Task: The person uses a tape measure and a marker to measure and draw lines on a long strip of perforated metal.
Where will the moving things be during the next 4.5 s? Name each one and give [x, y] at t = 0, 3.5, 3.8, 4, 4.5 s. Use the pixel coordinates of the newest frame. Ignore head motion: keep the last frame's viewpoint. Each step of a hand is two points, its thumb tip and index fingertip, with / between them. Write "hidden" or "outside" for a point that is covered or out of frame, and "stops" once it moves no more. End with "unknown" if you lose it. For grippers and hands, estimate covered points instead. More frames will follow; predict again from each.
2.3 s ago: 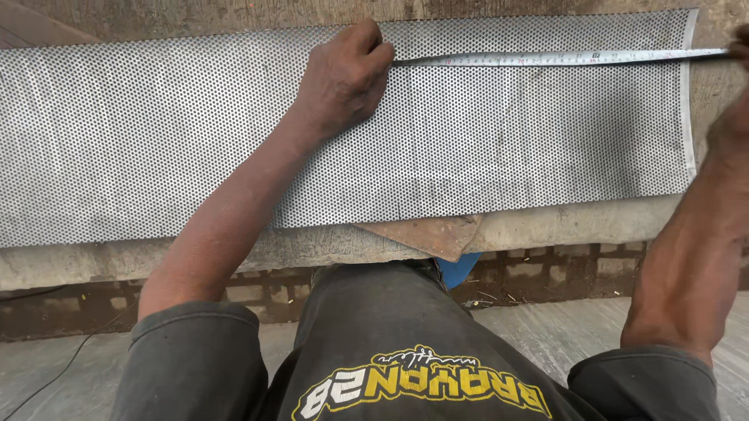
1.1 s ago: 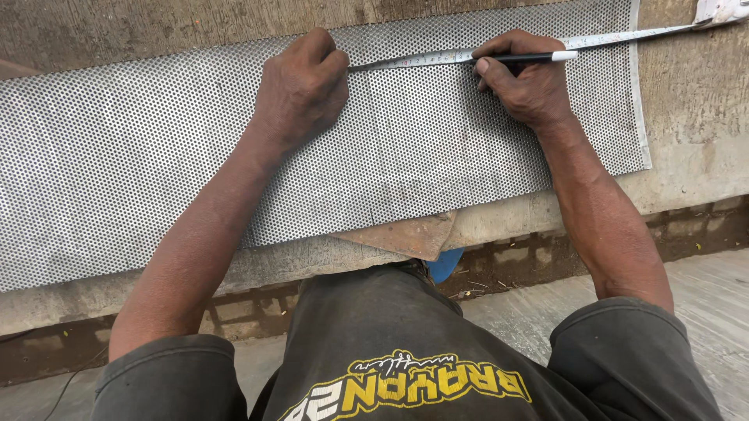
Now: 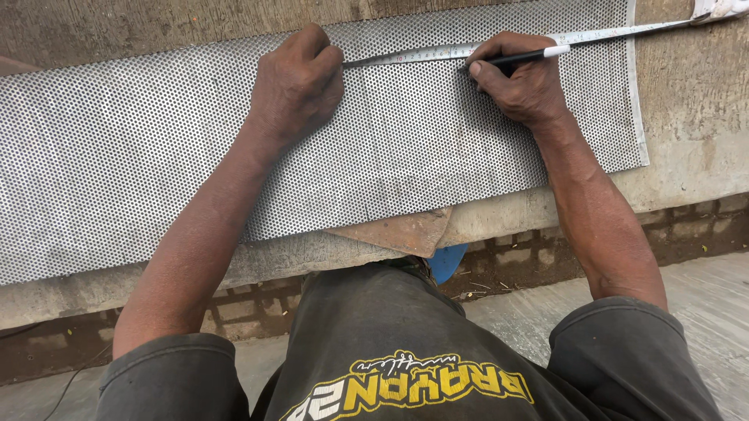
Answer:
tape measure with white blade: [462, 51] [533, 169] [537, 170] [527, 170] [546, 167]
black marker with white end: [517, 58] [683, 174] [641, 190] [605, 203] [537, 207]
left hand: [331, 63]/[324, 79] [363, 196]/[354, 215] [356, 194]/[353, 215] [358, 194]/[355, 211] [362, 197]/[360, 210]
right hand: [471, 64]/[470, 64] [674, 157]/[673, 148] unknown

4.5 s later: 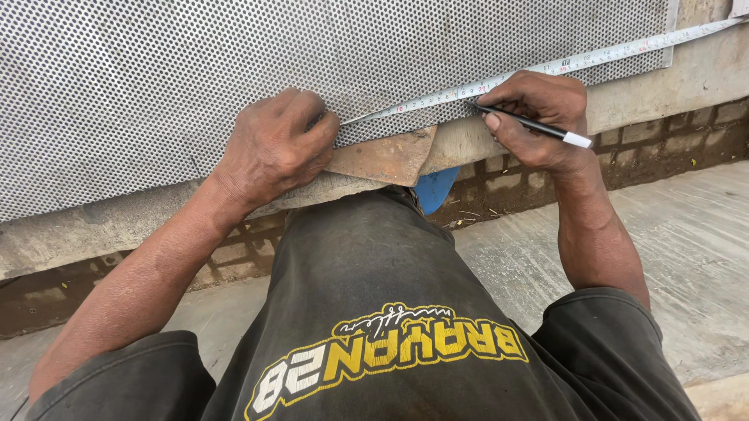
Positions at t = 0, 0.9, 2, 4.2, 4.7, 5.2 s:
tape measure with white blade: [544, 69] [550, 66] [532, 78] [694, 62] [699, 58] [719, 52]
black marker with white end: [530, 123] [530, 119] [578, 240] hidden outside outside
left hand: [321, 124]/[319, 140] [319, 124]/[317, 141] [335, 125]/[317, 133] [490, 91]/[480, 93] [466, 92]/[463, 110] [458, 87]/[455, 111]
right hand: [486, 119]/[483, 108] [487, 117]/[484, 105] [576, 215]/[566, 193] unknown

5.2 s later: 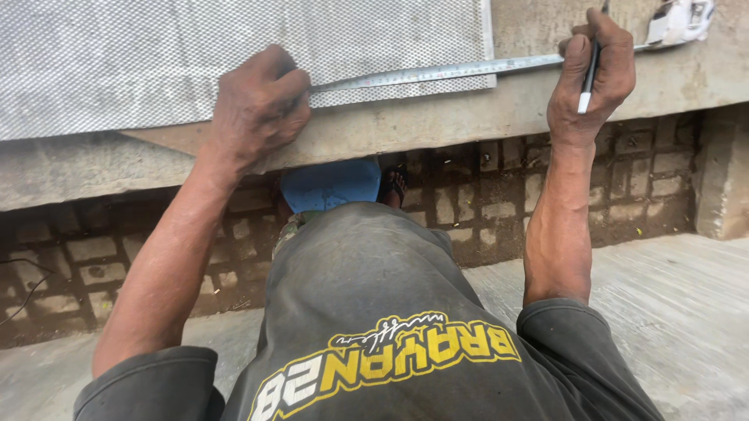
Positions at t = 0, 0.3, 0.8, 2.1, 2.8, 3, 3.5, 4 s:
black marker with white end: [591, 64] [612, 65] [602, 62] [598, 61] [449, 88] [444, 88] stops
left hand: [292, 89]/[285, 108] [295, 87]/[289, 101] [296, 89]/[295, 96] [292, 86]/[286, 99] stops
right hand: [582, 50]/[591, 24] [612, 47]/[623, 25] [598, 41]/[604, 27] [590, 39]/[605, 8] [415, 90]/[413, 84] [411, 89]/[409, 83] [409, 92]/[409, 85] [411, 94]/[409, 91]

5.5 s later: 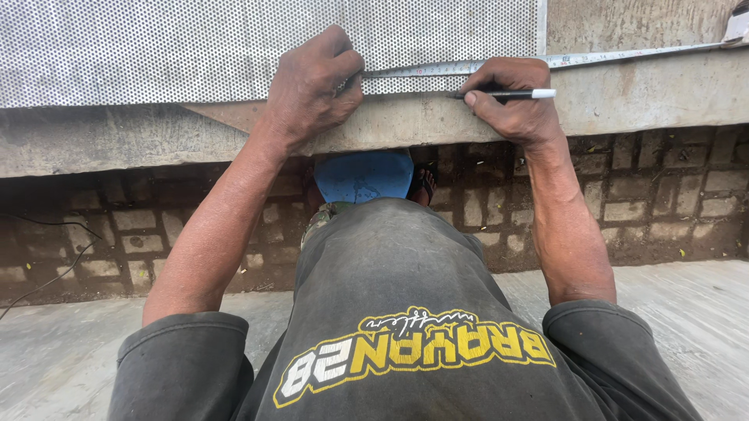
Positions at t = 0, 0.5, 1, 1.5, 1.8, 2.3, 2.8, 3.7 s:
tape measure with white blade: [559, 60] [562, 60] [557, 59] [550, 60] [549, 61] [543, 60] [544, 60] [537, 59]
black marker with white end: [502, 94] [501, 92] outside [694, 79] [684, 74] [676, 70] [669, 64] [641, 70]
right hand: [468, 98]/[463, 99] [468, 88]/[467, 87] outside/[745, 5] [689, 56]/[697, 37] [663, 54]/[675, 42] [649, 51]/[668, 41] [634, 52]/[659, 38] [616, 62]/[626, 48]

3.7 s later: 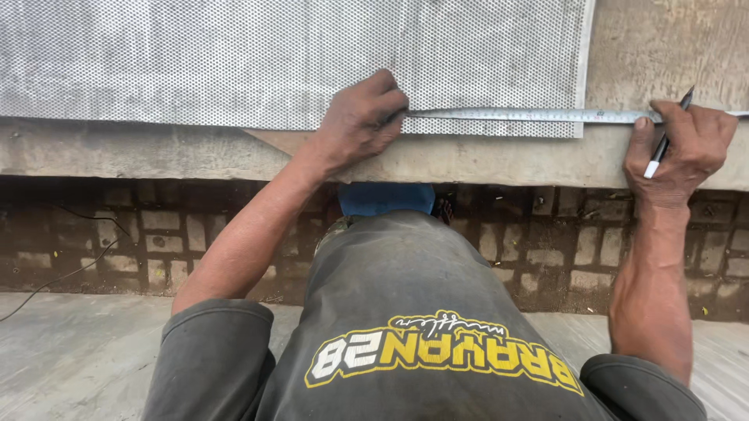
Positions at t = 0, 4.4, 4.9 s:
tape measure with white blade: [568, 116] outside outside
black marker with white end: [667, 133] outside outside
left hand: [404, 119]/[400, 118] outside outside
right hand: [643, 124]/[653, 111] outside unknown

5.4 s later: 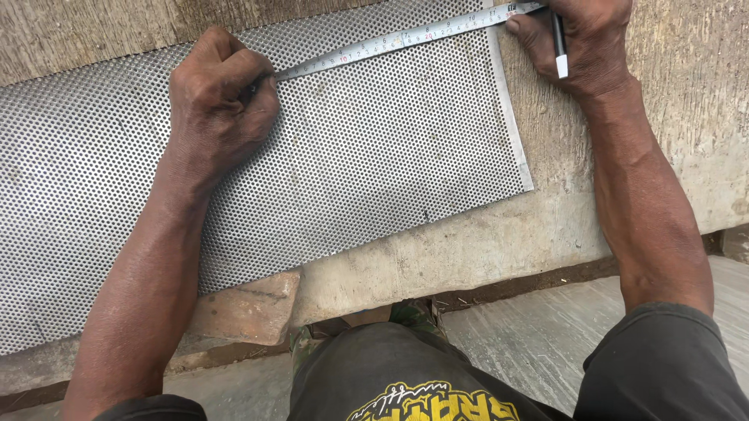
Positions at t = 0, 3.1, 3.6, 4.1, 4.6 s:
tape measure with white blade: [427, 33] [343, 55] [358, 50] [358, 47] [352, 48]
black marker with white end: [558, 35] hidden [464, 30] [469, 33] [454, 37]

